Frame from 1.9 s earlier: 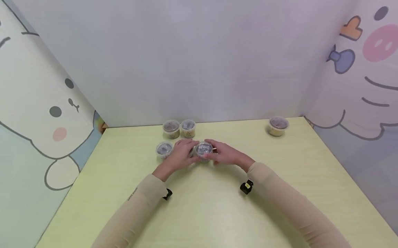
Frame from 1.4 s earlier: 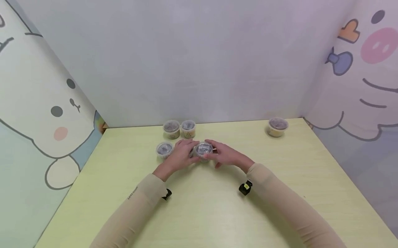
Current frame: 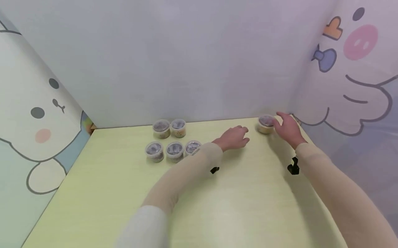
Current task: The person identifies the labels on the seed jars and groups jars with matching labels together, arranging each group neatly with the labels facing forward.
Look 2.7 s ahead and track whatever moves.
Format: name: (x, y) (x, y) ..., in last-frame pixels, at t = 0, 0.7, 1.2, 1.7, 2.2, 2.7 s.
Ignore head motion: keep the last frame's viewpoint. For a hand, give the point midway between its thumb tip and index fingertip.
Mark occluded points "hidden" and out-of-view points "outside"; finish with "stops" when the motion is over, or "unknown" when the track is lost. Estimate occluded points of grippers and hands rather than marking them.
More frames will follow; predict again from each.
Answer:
clear jar of yellow seeds: (266, 124) (267, 124) (267, 124) (267, 124) (264, 125) (252, 121)
left hand: (250, 135) (261, 125) (266, 127) (265, 127) (262, 125) (247, 116)
right hand: (278, 116) (282, 120) (279, 121) (278, 121) (276, 120) (264, 117)

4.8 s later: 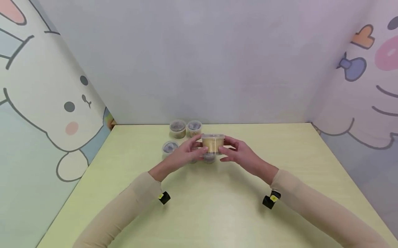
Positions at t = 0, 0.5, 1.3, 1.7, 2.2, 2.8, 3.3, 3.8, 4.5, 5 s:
left hand: (206, 142) (208, 145) (208, 144) (213, 150) (210, 145) (208, 140) (206, 138) (207, 139) stops

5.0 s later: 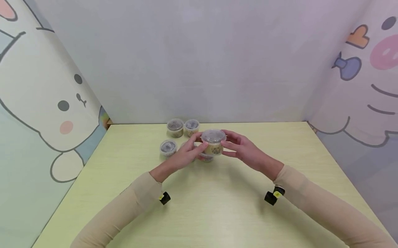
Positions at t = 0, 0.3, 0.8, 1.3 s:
clear jar of yellow seeds: (213, 142) (215, 133) (217, 122) (214, 127)
left hand: (208, 139) (211, 129) (213, 119) (208, 127)
right hand: (221, 137) (223, 126) (222, 116) (218, 123)

